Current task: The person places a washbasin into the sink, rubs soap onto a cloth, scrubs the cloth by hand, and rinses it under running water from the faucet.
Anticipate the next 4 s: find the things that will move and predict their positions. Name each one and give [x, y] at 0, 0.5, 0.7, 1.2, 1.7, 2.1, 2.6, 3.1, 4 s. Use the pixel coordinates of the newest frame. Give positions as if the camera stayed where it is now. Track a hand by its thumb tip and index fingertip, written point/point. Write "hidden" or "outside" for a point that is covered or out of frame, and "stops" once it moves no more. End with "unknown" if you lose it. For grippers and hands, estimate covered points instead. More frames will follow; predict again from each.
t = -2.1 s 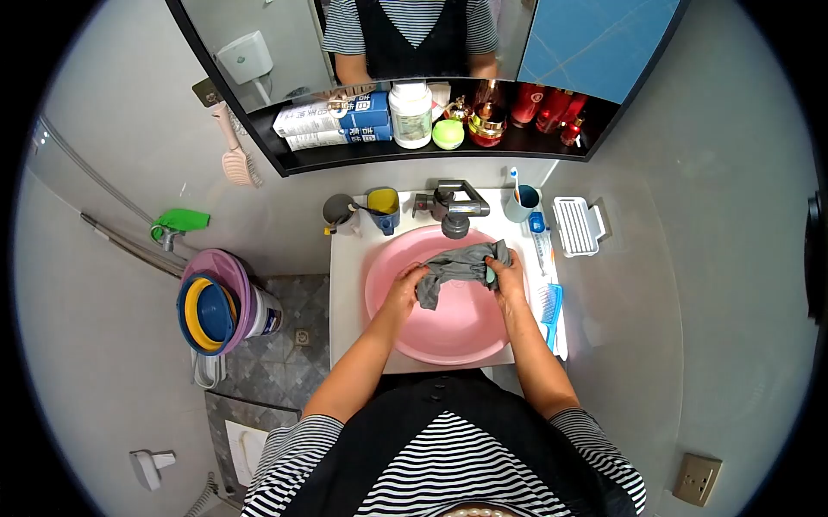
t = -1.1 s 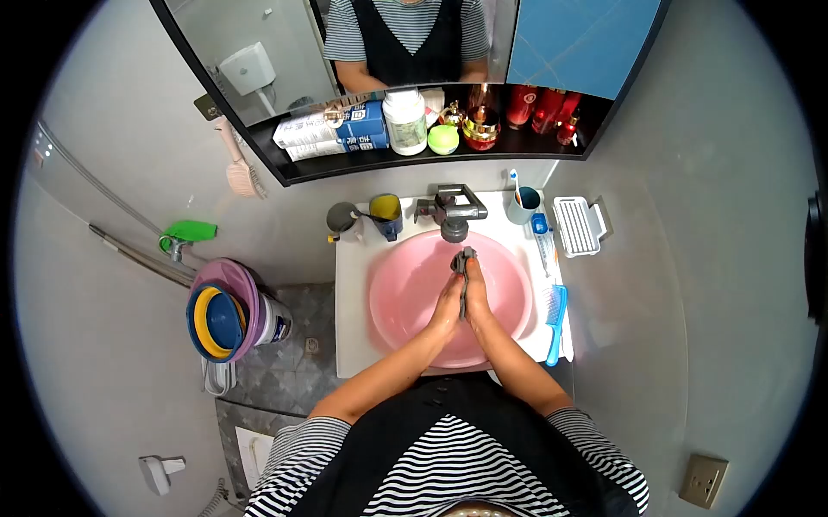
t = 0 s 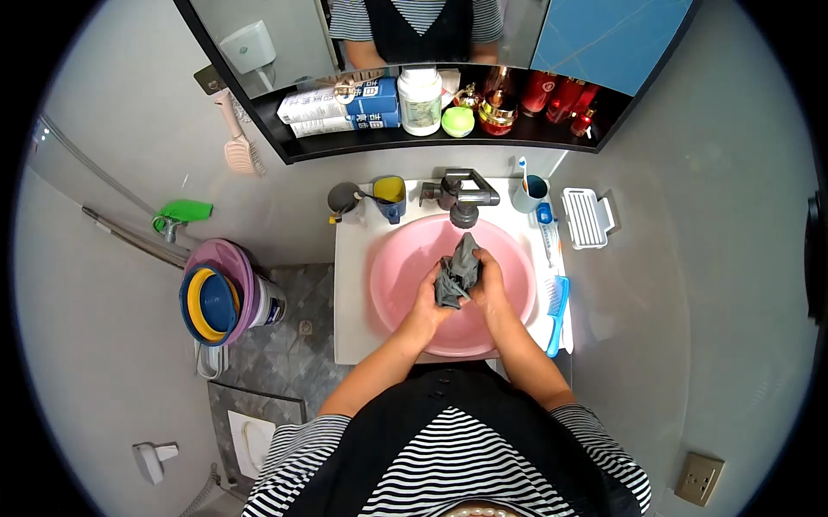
left hand: [436, 264]/[452, 261] [434, 270]/[450, 267] [429, 267]/[444, 262] [448, 263]/[459, 257] [443, 262]/[457, 256] [458, 264]/[462, 252] [453, 264]/[464, 258] [441, 262]/[456, 255] [433, 253]/[448, 248]
right hand: [479, 251]/[469, 249] [478, 267]/[476, 258] [470, 282]/[471, 259] [471, 272]/[474, 254] [481, 262]/[484, 250] [463, 255]/[464, 239] [472, 247]/[465, 243] [456, 254]/[452, 244] [467, 255]/[457, 248]

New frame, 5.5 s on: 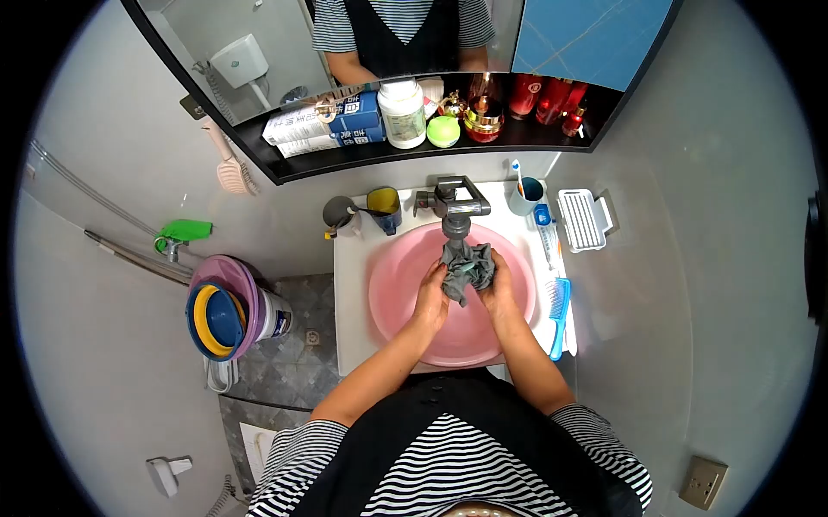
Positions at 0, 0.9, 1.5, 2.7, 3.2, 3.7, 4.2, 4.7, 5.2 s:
gray cloth: [466, 269] [449, 274] [451, 278] [458, 304] [439, 284] [440, 257] [446, 281] [451, 303] [436, 293]
left hand: [444, 267]/[452, 257] [447, 256]/[451, 251] [447, 260]/[440, 252] [448, 266]/[458, 266] [426, 261]/[446, 256] [441, 254]/[444, 250] [445, 265]/[456, 265] [448, 290]/[454, 285] [432, 276]/[439, 274]
right hand: [494, 252]/[479, 248] [460, 266]/[446, 260] [458, 268]/[442, 266] [463, 237]/[457, 240] [449, 259]/[451, 246] [448, 270]/[442, 260] [450, 272]/[450, 255] [454, 268]/[444, 268] [458, 268]/[453, 262]

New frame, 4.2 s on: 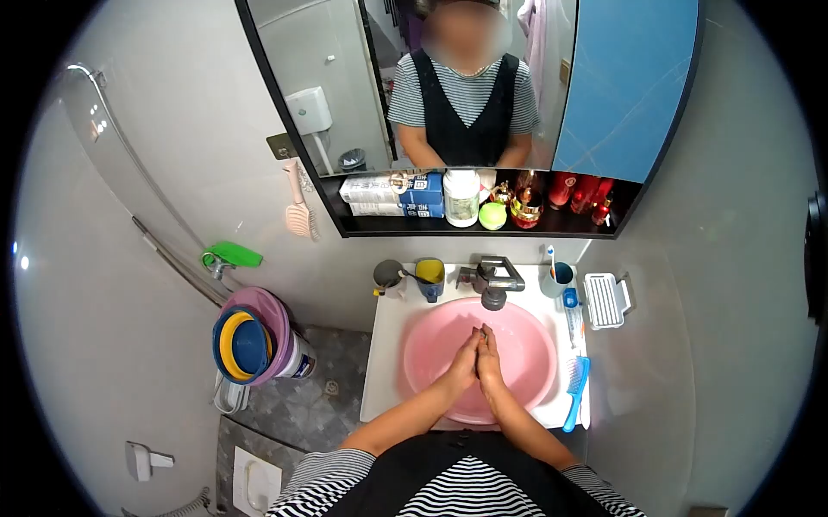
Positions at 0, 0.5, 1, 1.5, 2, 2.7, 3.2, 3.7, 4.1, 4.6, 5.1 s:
gray cloth: [477, 347] [478, 368] [467, 357] [470, 363] [456, 356] [459, 353] [460, 331] [478, 349] [482, 358] [483, 332] [481, 353]
left hand: [479, 333]/[488, 335] [478, 354]/[484, 352] [467, 339]/[473, 339] [462, 342]/[471, 344] [460, 338]/[467, 338] [451, 326]/[463, 330] [464, 340]/[464, 328] [482, 347]/[477, 344] [479, 339]/[481, 338] [488, 345]/[492, 333] [474, 329]/[479, 329]
right hand: [483, 339]/[484, 325] [486, 337]/[477, 337] [489, 337]/[486, 332] [501, 347]/[487, 348] [472, 330]/[473, 329] [491, 336]/[490, 330] [473, 329]/[466, 322] [490, 338]/[484, 334] [497, 333]/[488, 330] [487, 340]/[481, 329] [487, 328]/[476, 324]

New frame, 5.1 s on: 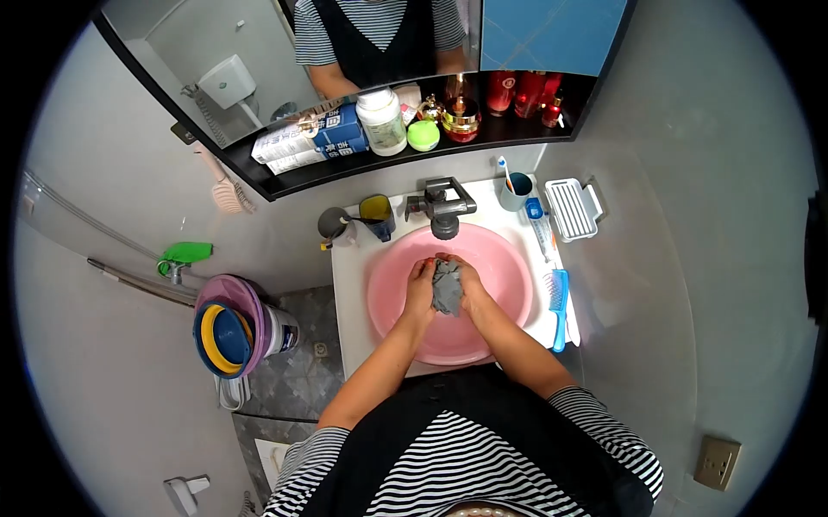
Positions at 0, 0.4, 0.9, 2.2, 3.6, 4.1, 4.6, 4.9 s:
gray cloth: [446, 287] [437, 275] [456, 273] [436, 286] [436, 290] [419, 289] [429, 289] [435, 290]
left hand: [433, 263]/[439, 261] [438, 275]/[433, 259] [455, 277]/[450, 264] [418, 270]/[435, 266] [414, 263]/[421, 269] [413, 269]/[424, 269] [420, 283]/[429, 280] [413, 262]/[430, 271]
right hand: [448, 259]/[434, 257] [441, 272]/[427, 264] [453, 273]/[440, 267] [488, 242]/[484, 237] [443, 259]/[442, 271] [403, 297]/[410, 290] [410, 278]/[416, 281] [431, 267]/[430, 267]

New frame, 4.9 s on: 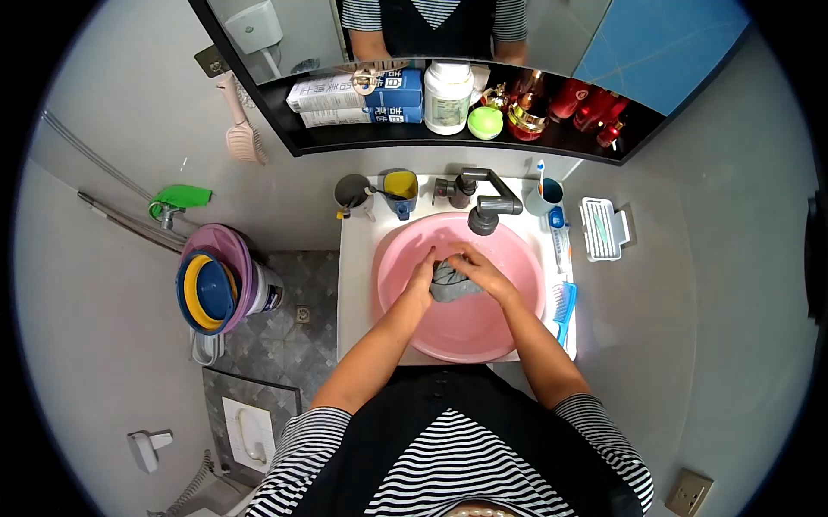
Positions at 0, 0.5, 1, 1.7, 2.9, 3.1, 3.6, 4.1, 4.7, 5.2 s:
gray cloth: [452, 282] [465, 275] [457, 272] [468, 287] [454, 264] [438, 293] [444, 280] [450, 267] [431, 293] [462, 277]
left hand: [433, 249]/[448, 260] [452, 269]/[450, 264] [437, 260]/[442, 260] [458, 270]/[464, 270] [427, 260]/[429, 258] [435, 262]/[446, 263] [436, 263]/[448, 262] [419, 255]/[430, 258] [435, 260]/[443, 261] [446, 259]/[444, 248]
right hand: [455, 259]/[452, 258] [483, 258]/[477, 261] [482, 268]/[475, 269] [464, 252]/[469, 256] [470, 253]/[473, 255] [434, 284]/[440, 285] [434, 260]/[440, 269] [464, 259]/[465, 256] [437, 262]/[441, 269] [470, 249]/[467, 255]

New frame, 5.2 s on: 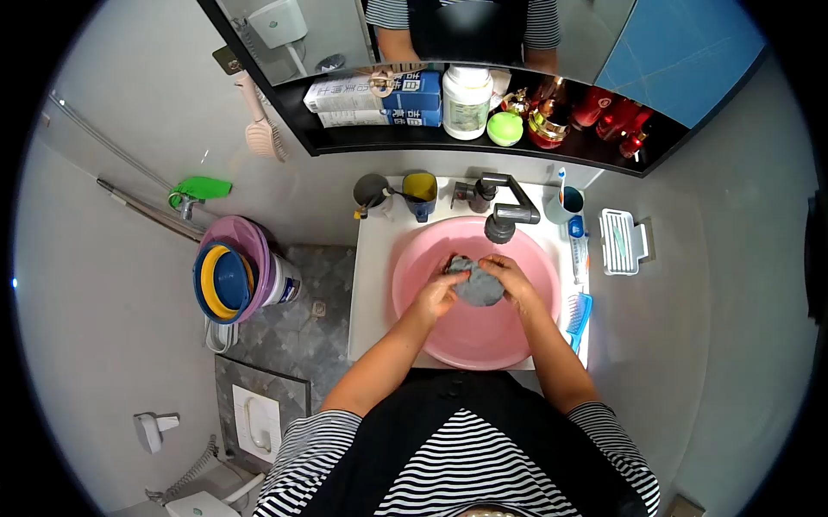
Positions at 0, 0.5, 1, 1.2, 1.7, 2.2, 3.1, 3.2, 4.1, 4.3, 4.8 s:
gray cloth: [476, 283] [463, 276] [470, 283] [473, 285] [470, 285] [455, 292] [477, 279] [471, 279] [473, 295] [471, 283] [457, 284]
left hand: [462, 265]/[461, 253] [448, 265]/[459, 269] [462, 276]/[473, 276] [457, 258]/[472, 263] [458, 262]/[472, 270] [455, 267]/[466, 265] [453, 275]/[459, 275] [449, 272]/[456, 275] [464, 269]/[473, 278] [456, 264]/[463, 268] [448, 265]/[457, 263]
right hand: [486, 256]/[483, 261] [441, 283]/[447, 280] [455, 267]/[460, 272] [481, 245]/[483, 251] [463, 275]/[465, 268] [462, 261]/[462, 273] [494, 252]/[492, 252] [492, 254]/[492, 252] [475, 256]/[483, 252] [480, 267]/[481, 260] [450, 283]/[458, 275]

